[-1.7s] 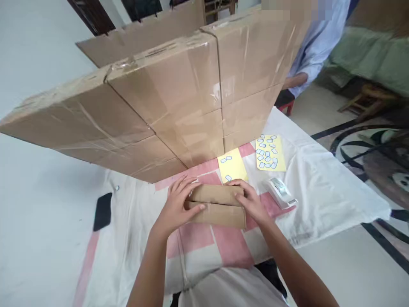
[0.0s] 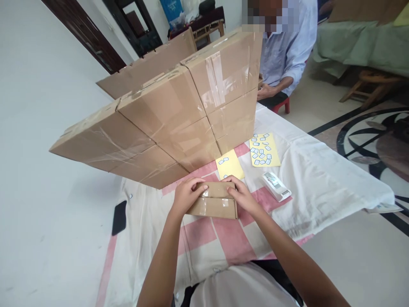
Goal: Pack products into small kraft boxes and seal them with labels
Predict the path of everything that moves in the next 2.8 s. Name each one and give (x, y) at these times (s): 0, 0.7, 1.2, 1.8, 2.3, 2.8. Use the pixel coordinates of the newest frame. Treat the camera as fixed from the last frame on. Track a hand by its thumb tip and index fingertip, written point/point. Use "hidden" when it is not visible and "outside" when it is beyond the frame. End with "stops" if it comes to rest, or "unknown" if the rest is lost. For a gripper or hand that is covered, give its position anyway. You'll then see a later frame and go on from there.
small kraft cardboard box: (214, 200) (212, 202) (213, 201) (212, 201) (200, 206) (200, 210)
left hand: (205, 185)/(205, 185) (200, 185)/(201, 186) (203, 182)/(205, 185) (208, 188)/(208, 188) (208, 191)/(200, 192) (206, 192)/(200, 193)
right hand: (227, 188)/(223, 185) (228, 190)/(224, 185) (228, 191)/(224, 187) (226, 189)/(222, 186) (205, 197)/(215, 188) (204, 196)/(214, 189)

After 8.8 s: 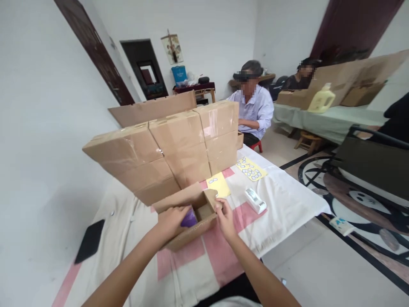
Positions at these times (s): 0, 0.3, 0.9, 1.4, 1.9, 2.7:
small kraft cardboard box: (187, 219) (185, 223) (188, 223) (183, 237) (177, 250) (175, 244)
purple tissue pack: hidden (187, 222) (174, 221) (178, 218) (175, 234) (153, 229)
right hand: (217, 205)/(216, 201) (218, 207)/(216, 204) (219, 211)/(217, 209) (215, 214)/(213, 214) (213, 221)/(210, 220) (212, 227)/(209, 225)

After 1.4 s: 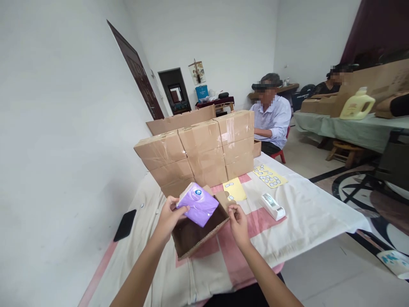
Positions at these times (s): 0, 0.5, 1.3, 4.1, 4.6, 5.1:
small kraft cardboard box: (201, 225) (195, 234) (194, 230) (194, 232) (201, 242) (200, 241)
purple tissue pack: (197, 205) (194, 218) (178, 211) hidden (204, 238) (202, 239)
left hand: (189, 206)/(179, 204) (181, 218)/(168, 226) (162, 212)/(153, 228) unknown
right hand: (230, 209)/(228, 209) (228, 214)/(225, 214) (226, 220)/(224, 219) (225, 233)/(221, 234) (230, 244)/(224, 244) (231, 243)/(225, 242)

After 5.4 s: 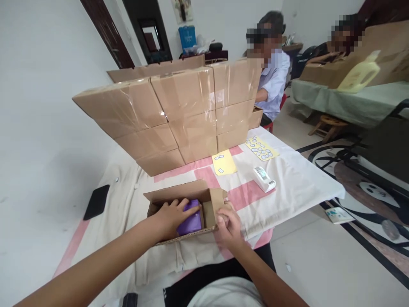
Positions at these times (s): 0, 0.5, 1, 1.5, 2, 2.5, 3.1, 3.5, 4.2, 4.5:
small kraft cardboard box: (182, 214) (182, 220) (182, 219) (185, 214) (186, 213) (186, 213) (174, 212) (179, 208) (196, 187) (200, 185)
purple tissue pack: (187, 218) (188, 218) (187, 218) (189, 217) (187, 219) (192, 213) (176, 205) hidden hidden hidden
left hand: (176, 231)/(200, 207) (177, 233)/(196, 214) (177, 230)/(195, 215) (184, 227)/(194, 216) (190, 214)/(189, 219) (188, 210)/(192, 212) (141, 226)/(133, 213) (150, 213)/(142, 198) (208, 200)/(204, 177) (206, 194)/(209, 175)
right hand: (219, 216)/(216, 214) (220, 225)/(217, 211) (219, 223)/(214, 212) (220, 219)/(214, 209) (220, 218)/(214, 209) (221, 219)/(218, 205) (207, 214)/(208, 192) (200, 201)/(195, 178) (218, 182)/(211, 177) (274, 179)/(269, 175)

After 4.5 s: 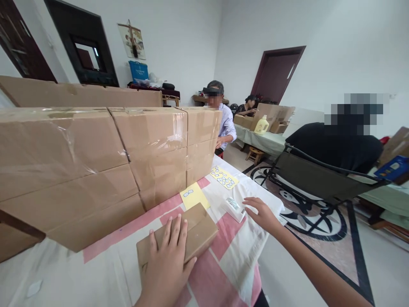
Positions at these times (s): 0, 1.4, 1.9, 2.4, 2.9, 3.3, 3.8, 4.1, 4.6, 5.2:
right hand: (246, 208)/(241, 204) (237, 214)/(238, 203) (237, 213)/(236, 212) (237, 213)/(236, 206) (237, 213)/(234, 204) (237, 212)/(232, 203) stops

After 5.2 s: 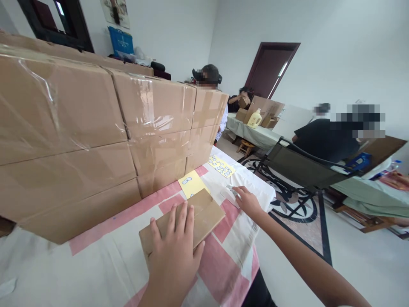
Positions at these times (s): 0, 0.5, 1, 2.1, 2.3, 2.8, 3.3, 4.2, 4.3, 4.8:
right hand: (239, 196)/(232, 189) (241, 196)/(232, 189) (235, 195)/(236, 187) (238, 197)/(237, 192) (238, 198)/(236, 192) (238, 199)/(236, 193) (236, 193)/(238, 190) (240, 187)/(240, 188) stops

